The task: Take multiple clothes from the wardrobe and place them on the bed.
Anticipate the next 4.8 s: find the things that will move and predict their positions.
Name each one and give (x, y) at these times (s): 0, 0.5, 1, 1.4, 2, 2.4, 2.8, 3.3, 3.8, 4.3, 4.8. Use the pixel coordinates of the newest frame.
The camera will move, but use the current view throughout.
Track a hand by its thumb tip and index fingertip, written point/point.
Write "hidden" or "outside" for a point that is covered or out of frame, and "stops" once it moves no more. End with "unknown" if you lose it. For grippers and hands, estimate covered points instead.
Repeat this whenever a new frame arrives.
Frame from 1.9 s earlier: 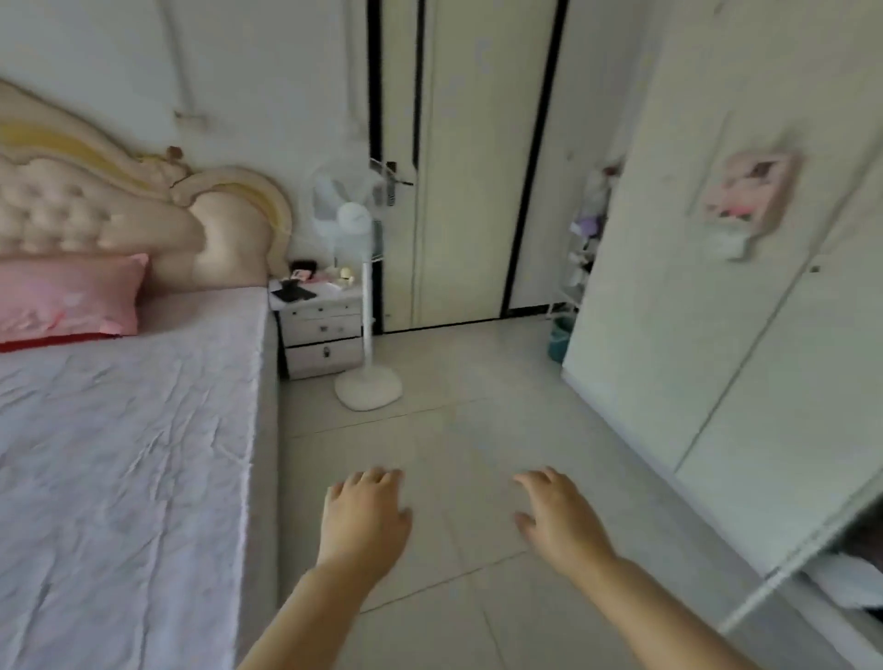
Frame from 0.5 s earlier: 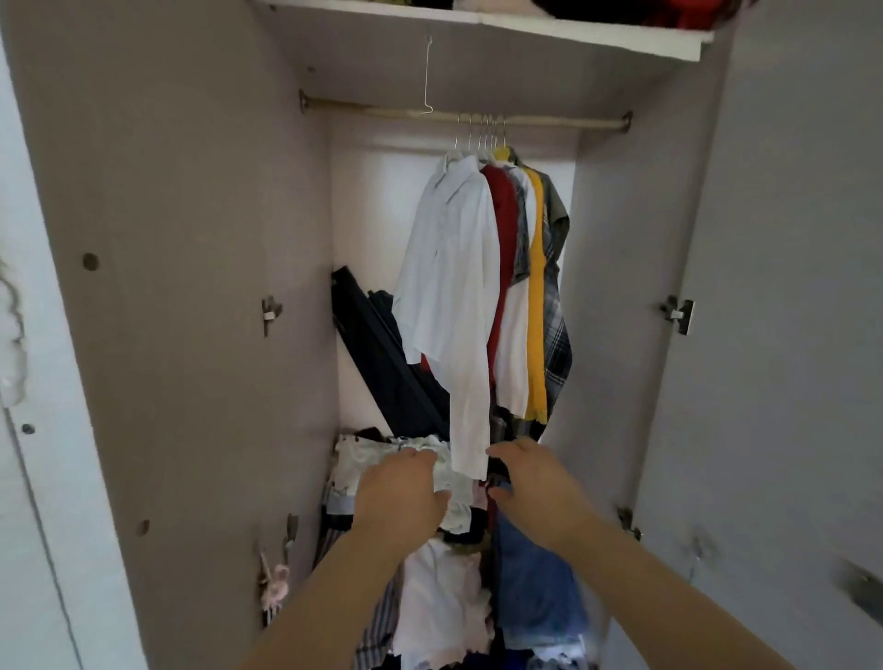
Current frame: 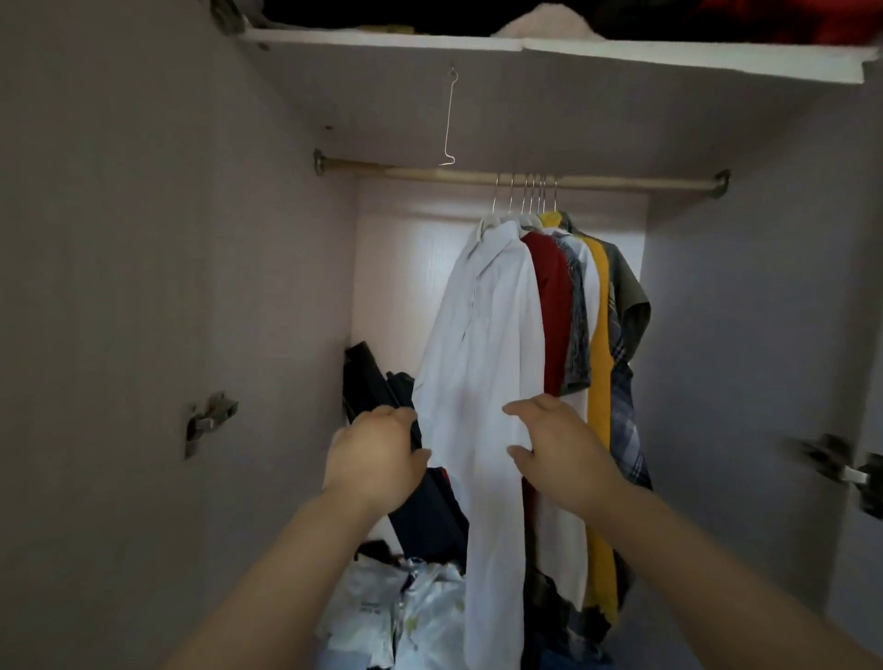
plain white collared shirt on hanger: (483, 373) (483, 373) (506, 339) (496, 335) (427, 355) (354, 475) (267, 664) hidden hidden hidden hidden
left hand: (430, 438)/(417, 403) (441, 311)/(427, 282) (431, 291)/(426, 269) (432, 292)/(429, 269) (401, 263)/(381, 240) (327, 387)/(302, 363) (246, 565)/(195, 539) unknown
right hand: (505, 435)/(499, 393) (479, 285)/(470, 257) (499, 228)/(502, 211) (508, 232)/(512, 218) (427, 254)/(428, 237) (352, 364)/(342, 349) (273, 517)/(242, 499) unknown

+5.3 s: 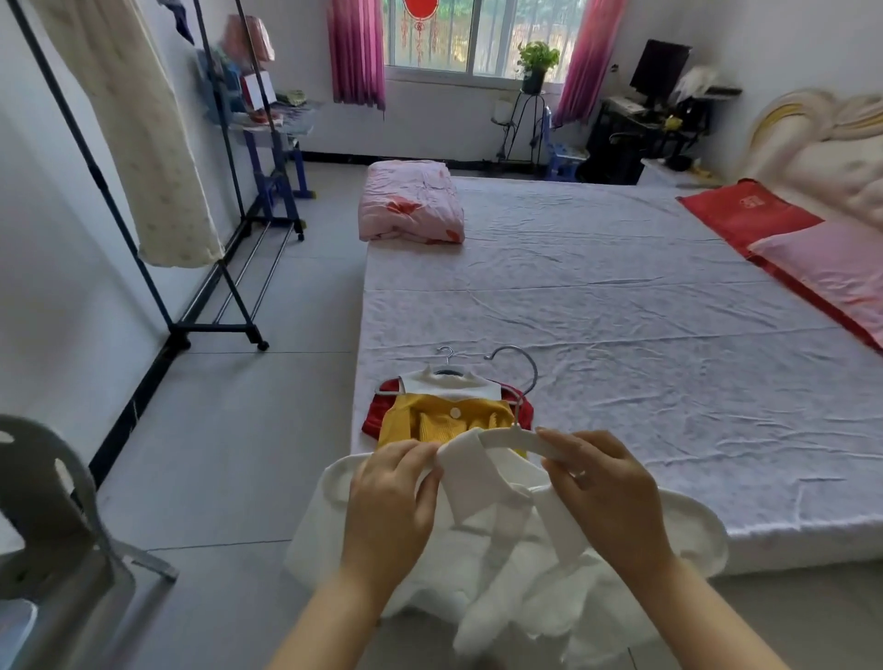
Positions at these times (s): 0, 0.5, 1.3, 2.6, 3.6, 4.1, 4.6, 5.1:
plain white collared shirt on hanger: (504, 560) (491, 309) (497, 309) hidden hidden hidden hidden hidden
left hand: (438, 477)/(438, 449) (440, 341)/(440, 329) (457, 333)/(455, 320) outside unknown
right hand: (546, 463)/(540, 431) (506, 330)/(497, 307) (506, 360)/(501, 347) outside unknown

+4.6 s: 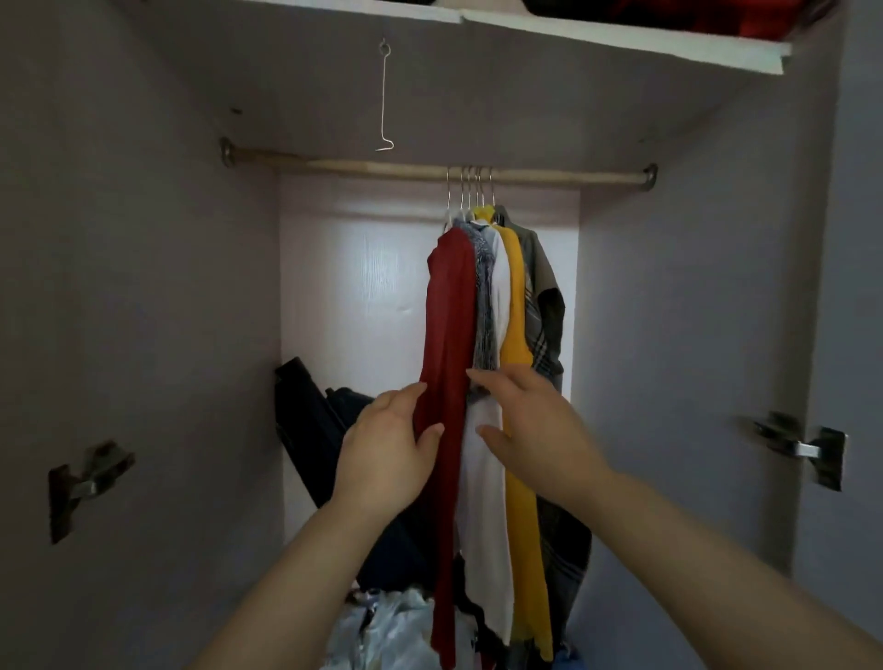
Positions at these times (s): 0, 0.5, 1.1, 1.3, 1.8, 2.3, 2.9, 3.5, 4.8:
red ribbed sweater on hanger: (446, 366) (446, 366) (465, 338) (451, 329) (446, 307) (367, 407) outside hidden hidden
left hand: (440, 418)/(421, 370) (420, 320)/(407, 287) (425, 316)/(417, 285) (414, 316)/(407, 282) (395, 297)/(391, 263) (326, 344)/(302, 305) (160, 638)/(132, 611) unknown
right hand: (473, 418)/(466, 359) (427, 250)/(417, 217) (466, 243)/(469, 215) (456, 230)/(452, 208) (440, 191)/(438, 174) (351, 316)/(344, 301) (228, 571)/(189, 550) unknown

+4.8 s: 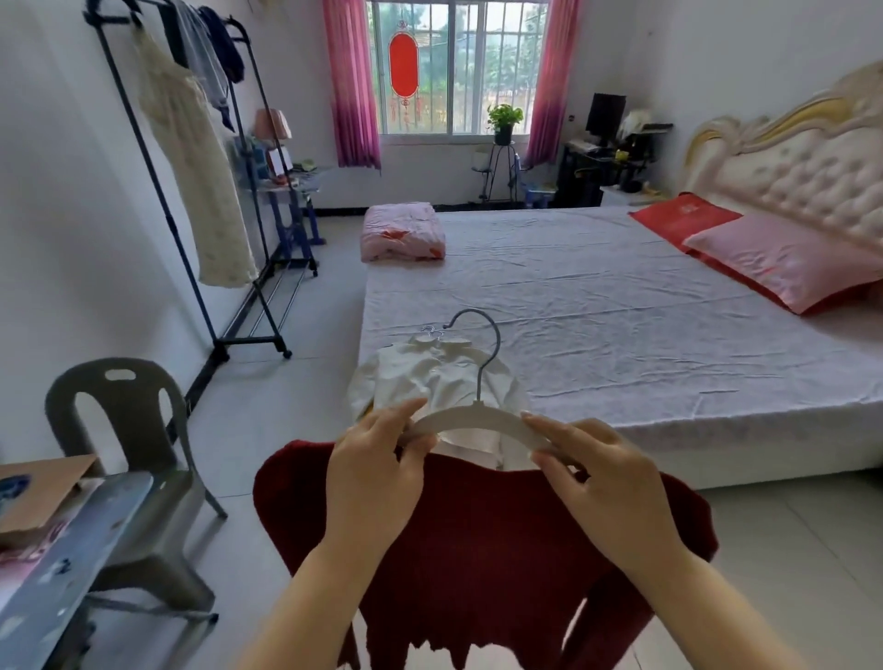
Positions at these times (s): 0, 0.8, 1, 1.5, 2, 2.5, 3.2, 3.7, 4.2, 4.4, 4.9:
red ribbed sweater on hanger: (483, 560) (438, 317) (441, 308) (448, 327) (450, 317) (457, 307) hidden hidden hidden hidden hidden
left hand: (432, 438)/(427, 396) (420, 282)/(416, 264) (425, 271)/(421, 257) (420, 282)/(414, 276) (434, 276)/(430, 271) (482, 277)/(487, 271) (751, 570)/(824, 586) unknown
right hand: (532, 461)/(524, 415) (466, 294)/(458, 268) (465, 282)/(458, 261) (455, 296)/(450, 288) (467, 292)/(464, 287) (518, 295)/(527, 285) outside unknown

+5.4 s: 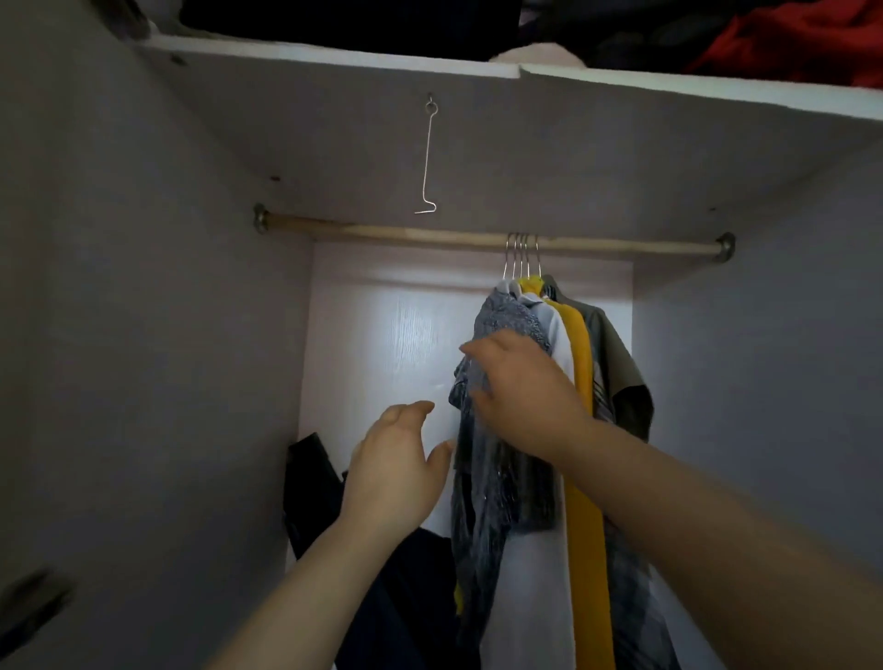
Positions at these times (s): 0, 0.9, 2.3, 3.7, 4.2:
dark gray speckled top on hanger: (499, 456) (515, 393) (407, 527) hidden hidden
left hand: (448, 431)/(429, 387) (463, 393)/(452, 360) (347, 447)/(329, 414) unknown
right hand: (470, 379)/(459, 335) (517, 298)/(530, 277) (380, 428)/(378, 399) unknown

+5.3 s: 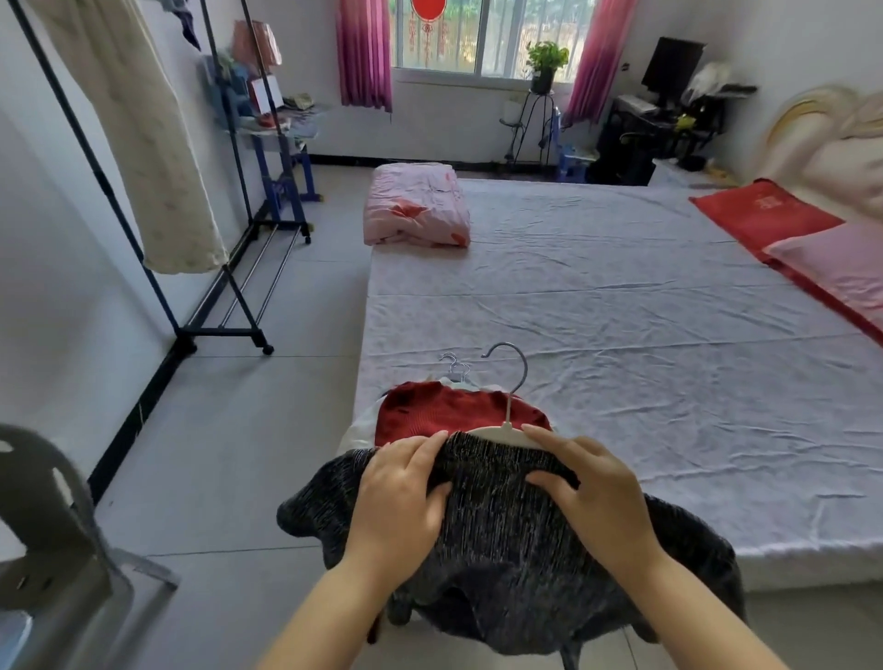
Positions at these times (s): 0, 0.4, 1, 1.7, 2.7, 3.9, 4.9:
dark gray speckled top on hanger: (497, 546) (491, 397) (508, 388) (550, 408) hidden hidden hidden
left hand: (444, 482)/(441, 430) (457, 370)/(445, 336) (484, 364)/(474, 340) (692, 544)/(737, 526) unknown
right hand: (525, 486)/(527, 421) (498, 363)/(494, 331) (536, 390)/(541, 373) outside unknown

